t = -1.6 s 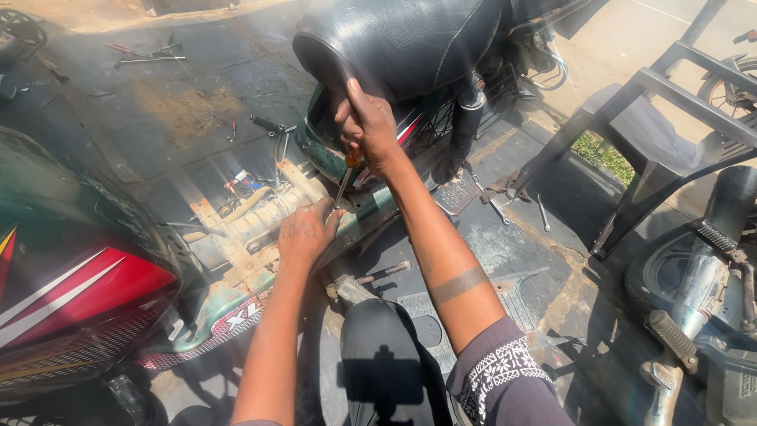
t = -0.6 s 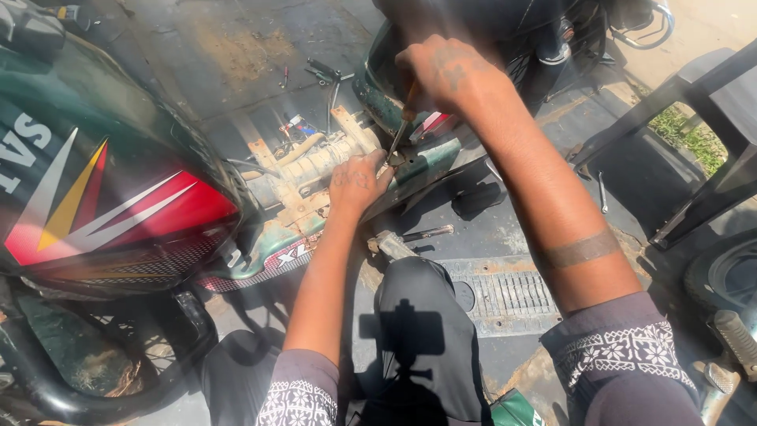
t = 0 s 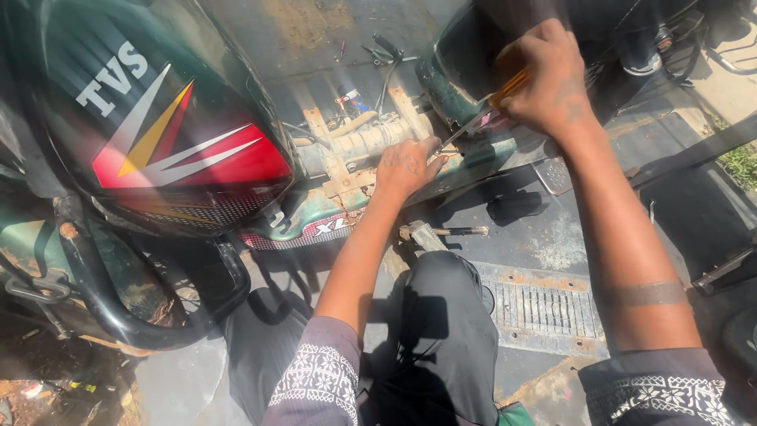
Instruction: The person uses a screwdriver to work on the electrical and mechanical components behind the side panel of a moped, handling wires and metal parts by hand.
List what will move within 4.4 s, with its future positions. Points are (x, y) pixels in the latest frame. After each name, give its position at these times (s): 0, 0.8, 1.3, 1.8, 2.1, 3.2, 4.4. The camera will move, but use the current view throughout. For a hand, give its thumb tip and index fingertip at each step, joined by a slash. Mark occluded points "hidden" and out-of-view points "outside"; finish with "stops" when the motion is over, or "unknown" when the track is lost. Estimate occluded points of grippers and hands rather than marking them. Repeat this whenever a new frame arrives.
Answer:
orange-handled screwdriver: (494, 101) (477, 102) (472, 100) (477, 99) (487, 100) (367, 116) (345, 112)
left hand: (444, 159)/(437, 144) (439, 160)/(437, 143) (445, 164)/(435, 144) (449, 166)/(435, 141) (450, 186)/(435, 146) (326, 175)/(333, 161) (353, 190)/(342, 162)
right hand: (505, 94)/(507, 64) (493, 22)/(492, 37) (489, 36)/(482, 65) (499, 31)/(497, 52) (534, 22)/(525, 45) (395, 43)/(384, 27) (330, 73)/(339, 34)

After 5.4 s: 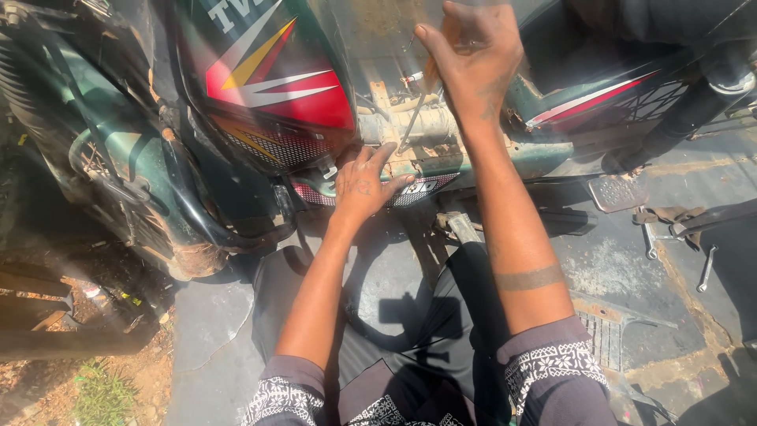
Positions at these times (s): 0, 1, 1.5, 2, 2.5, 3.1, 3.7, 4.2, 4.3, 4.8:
orange-handled screwdriver: (431, 78) (414, 82) (405, 91) (381, 91) (387, 92) (404, 84) (404, 83) (410, 82) stops
left hand: (412, 181)/(392, 144) (399, 170)/(391, 135) (391, 144)/(392, 128) (387, 149)/(385, 140) (389, 151)/(389, 140) (395, 151)/(393, 141) (391, 151)/(392, 139) (394, 155)/(392, 144) (396, 155)/(393, 142) (396, 150)/(396, 139)
right hand: (428, 28)/(446, 11) (410, 87)/(421, 54) (426, 93)/(404, 80) (402, 93)/(391, 81) (395, 105)/(402, 75) (409, 98)/(409, 79) (409, 99)/(405, 81) (414, 97)/(416, 74) (405, 105)/(425, 77) (410, 97)/(418, 74)

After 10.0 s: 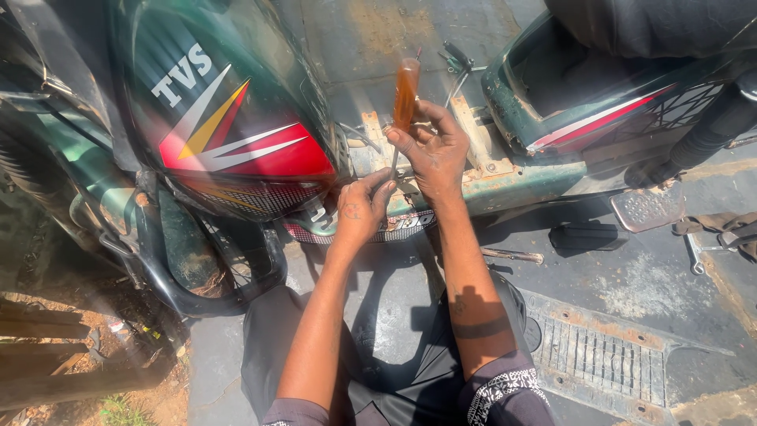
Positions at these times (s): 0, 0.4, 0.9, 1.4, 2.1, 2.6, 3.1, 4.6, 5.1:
orange-handled screwdriver: (402, 120) (404, 121) (404, 119) (398, 114) (403, 111) (410, 112) (377, 118) (402, 117) (401, 124)
left hand: (393, 183)/(389, 169) (392, 184)/(388, 170) (393, 184)/(388, 172) (388, 181)/(389, 167) (405, 218)/(380, 177) (403, 219)/(378, 181) (390, 220)/(367, 185) (400, 220)/(384, 182) (402, 220)/(384, 184)
right hand: (391, 135)/(411, 103) (392, 133)/(415, 105) (394, 132)/(416, 114) (396, 129)/(408, 111) (398, 123)/(405, 97) (397, 125)/(411, 102) (377, 133)/(392, 117) (398, 131)/(406, 108) (389, 138)/(416, 106)

